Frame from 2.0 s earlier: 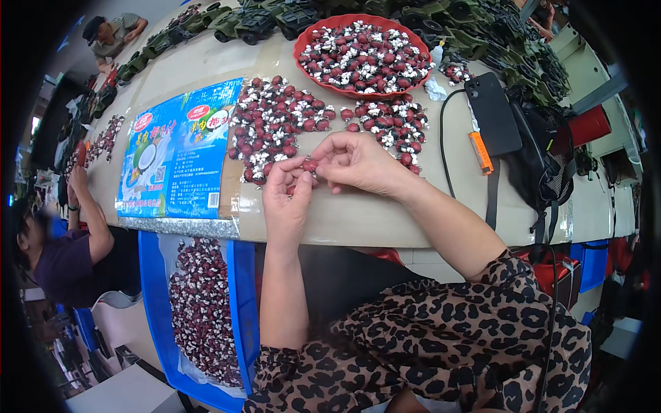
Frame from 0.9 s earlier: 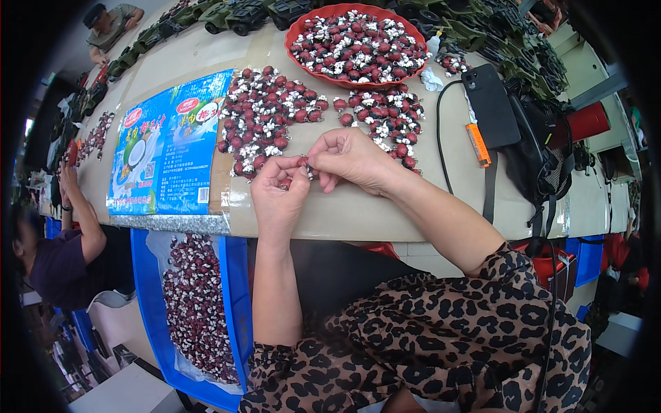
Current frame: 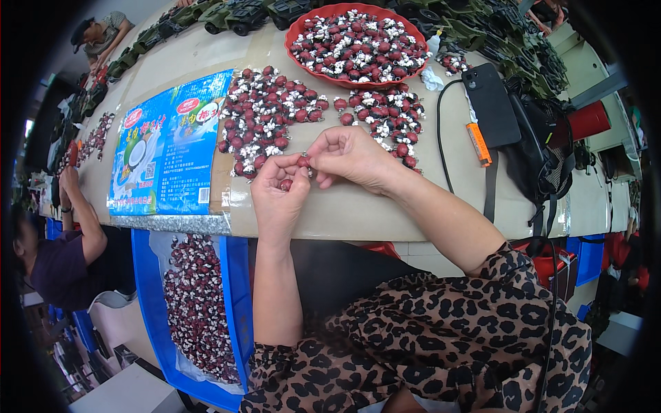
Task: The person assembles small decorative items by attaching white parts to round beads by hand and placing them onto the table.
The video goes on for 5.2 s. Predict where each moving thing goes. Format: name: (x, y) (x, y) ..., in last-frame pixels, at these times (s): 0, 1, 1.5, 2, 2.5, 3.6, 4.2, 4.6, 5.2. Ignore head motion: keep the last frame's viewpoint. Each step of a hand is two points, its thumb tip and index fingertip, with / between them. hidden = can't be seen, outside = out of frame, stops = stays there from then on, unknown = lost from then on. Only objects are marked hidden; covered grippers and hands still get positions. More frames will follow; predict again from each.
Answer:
small maroon and white figurine: (286, 185) (283, 184) hidden hidden hidden (283, 174) stops
small maroon and white figurine: (304, 162) (303, 162) (276, 176) hidden hidden hidden hidden hidden hidden
small maroon and white figurine: (315, 116) (315, 116) (310, 116) (311, 139) (300, 151) (303, 154) (305, 159) (302, 156) (295, 160)
left hand: (307, 171)/(303, 158) (303, 168)/(302, 157) (295, 159)/(293, 154) (300, 158)/(305, 145) (287, 160)/(292, 144) (303, 165)/(298, 146) (304, 164)/(304, 151) (310, 165)/(300, 149) (305, 163)/(295, 154)
right hand: (313, 161)/(312, 162) (313, 161)/(312, 162) (330, 129)/(321, 113) (321, 147)/(317, 132) (313, 154)/(304, 140) (314, 157)/(307, 147) (312, 159)/(310, 156) (311, 157)/(307, 153) (313, 147)/(309, 141)

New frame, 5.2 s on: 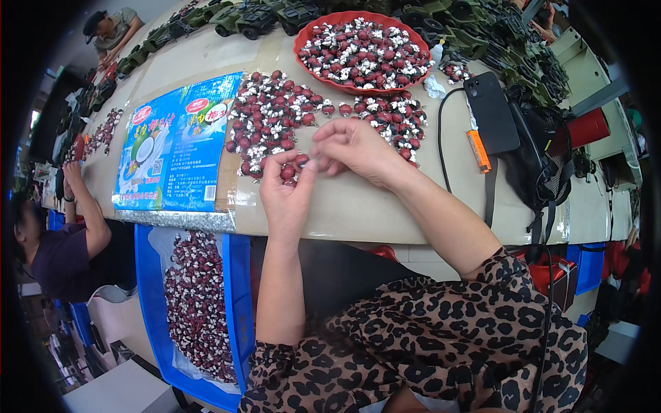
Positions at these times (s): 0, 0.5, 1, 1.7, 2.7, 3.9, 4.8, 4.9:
small maroon and white figurine: (308, 119) (311, 121) (305, 152) (304, 155) (317, 147) (320, 158) stops
left hand: (311, 164)/(301, 155) (309, 165)/(295, 166) (293, 160)/(289, 144) (305, 164)/(297, 151) (310, 155)/(313, 143) (316, 167)/(317, 154) stops
right hand: (319, 149)/(315, 143) (316, 139)/(316, 125) (311, 137)/(305, 153) (311, 141)/(305, 152) (327, 145)/(324, 145) (327, 157)/(322, 157) (328, 155)/(327, 153) (328, 153)/(326, 152)

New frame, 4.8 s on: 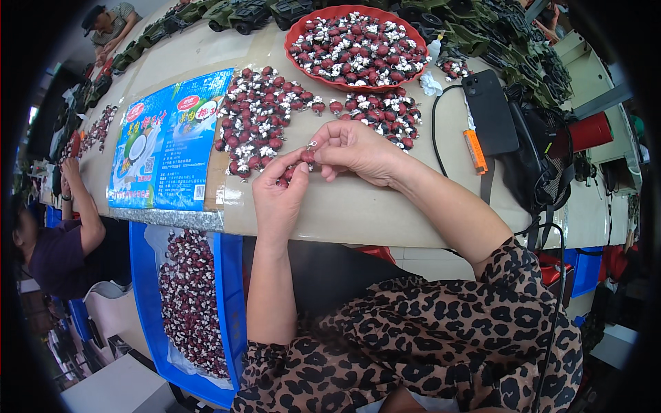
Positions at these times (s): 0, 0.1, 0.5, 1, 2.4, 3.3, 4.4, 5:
small maroon and white figurine: (286, 176) (286, 175) (240, 206) hidden hidden hidden hidden hidden
small maroon and white figurine: (308, 157) (307, 155) (235, 180) hidden hidden hidden hidden hidden
small maroon and white figurine: (318, 106) (318, 106) (318, 106) (317, 104) (312, 139) stops
left hand: (306, 166)/(306, 151) (306, 165)/(307, 151) (221, 190)/(224, 176) (174, 225)/(165, 222) (311, 156)/(302, 134) (313, 155)/(308, 141) (332, 145)/(326, 132) (324, 143)/(321, 131)
right hand: (316, 155)/(316, 153) (315, 153)/(314, 152) (331, 122)/(320, 104) (334, 123)/(324, 112) (317, 141)/(307, 134) (319, 145)/(307, 138) (329, 126)/(327, 130) (329, 134)/(324, 131)

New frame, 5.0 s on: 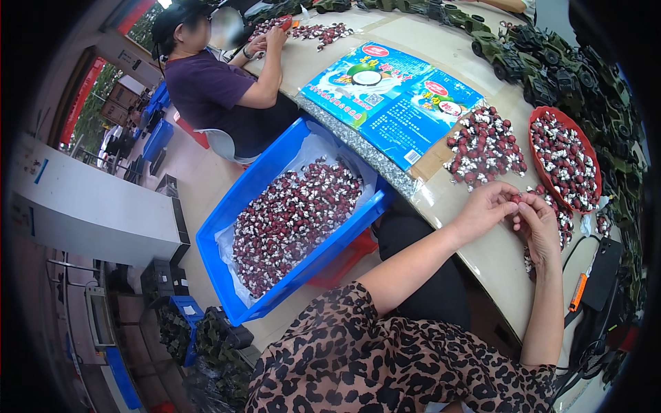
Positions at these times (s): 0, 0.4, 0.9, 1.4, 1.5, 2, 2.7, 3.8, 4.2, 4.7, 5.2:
small maroon and white figurine: (515, 200) (517, 202) (513, 200) (511, 200) (510, 200) (508, 201) (490, 192) hidden hidden (482, 207) (482, 205)
small maroon and white figurine: (530, 170) (530, 170) (530, 170) (530, 170) (530, 170) (530, 170) (517, 160) (516, 203) (518, 202) (517, 208) (517, 208)
left hand: (516, 208)/(519, 198) (515, 209)/(520, 200) (511, 207)/(518, 200) (512, 209)/(518, 202) (509, 206)/(513, 198) (502, 205)/(508, 194) (488, 183)/(497, 184) (502, 206)/(507, 192) (503, 204)/(509, 192) (502, 209)/(508, 199) (502, 209)/(509, 201)
right hand: (522, 205)/(519, 199) (522, 206)/(520, 201) (519, 204)/(517, 200) (520, 206)/(517, 200) (517, 205)/(513, 198) (514, 208)/(511, 201) (516, 178)/(519, 158) (517, 205)/(512, 196) (514, 207)/(510, 199) (513, 212)/(509, 203) (512, 213)/(509, 204)

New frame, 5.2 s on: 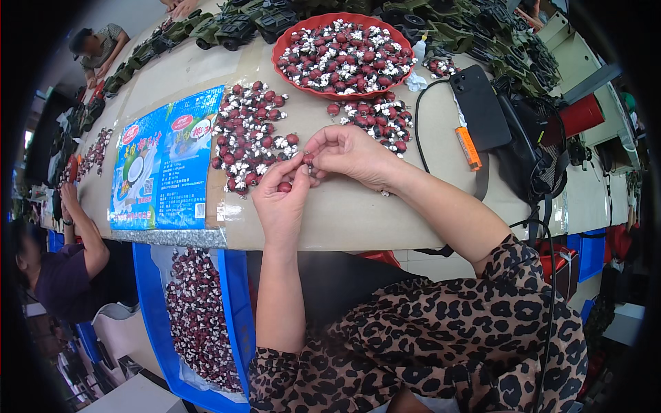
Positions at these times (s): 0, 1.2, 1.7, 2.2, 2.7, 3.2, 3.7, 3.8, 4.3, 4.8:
small maroon and white figurine: (284, 187) (285, 186) (281, 185) (282, 185) (283, 186) (285, 183) (302, 175) hidden hidden hidden
left hand: (307, 169)/(306, 155) (310, 170)/(307, 164) (304, 165)/(302, 158) (305, 167)/(304, 158) (305, 170)/(304, 162) (308, 168)/(306, 159) (327, 158)/(320, 154) (332, 160)/(322, 153) (345, 160)/(326, 136) (328, 144)/(339, 125)
right hand: (317, 164)/(310, 157) (315, 166)/(311, 165) (312, 154)/(309, 162) (316, 159)/(311, 162) (316, 165)/(312, 165) (317, 162)/(314, 162) (325, 130)/(320, 128) (288, 132)/(284, 133) (156, 162)/(158, 158) (161, 201)/(166, 181)

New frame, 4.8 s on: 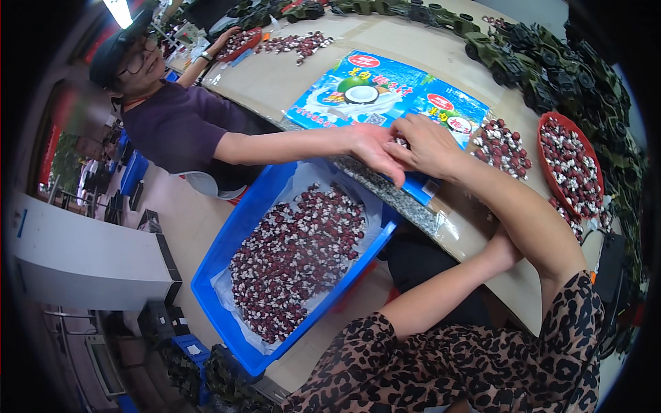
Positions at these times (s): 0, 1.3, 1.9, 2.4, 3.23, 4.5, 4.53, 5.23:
handful of maroon and white figurines: (401, 141) (567, 184) (566, 230) (556, 234) (555, 237) (549, 231) stops
left hand: (524, 215)/(531, 206) (524, 220)/(525, 219) (501, 206)/(503, 208) (513, 222)/(510, 204) (503, 207)/(505, 194) (503, 212)/(508, 200) stops
right hand: (391, 147)/(401, 136) (537, 147)/(522, 152) (538, 200)/(525, 206) (523, 207)/(511, 218) (519, 209)/(510, 214) stops

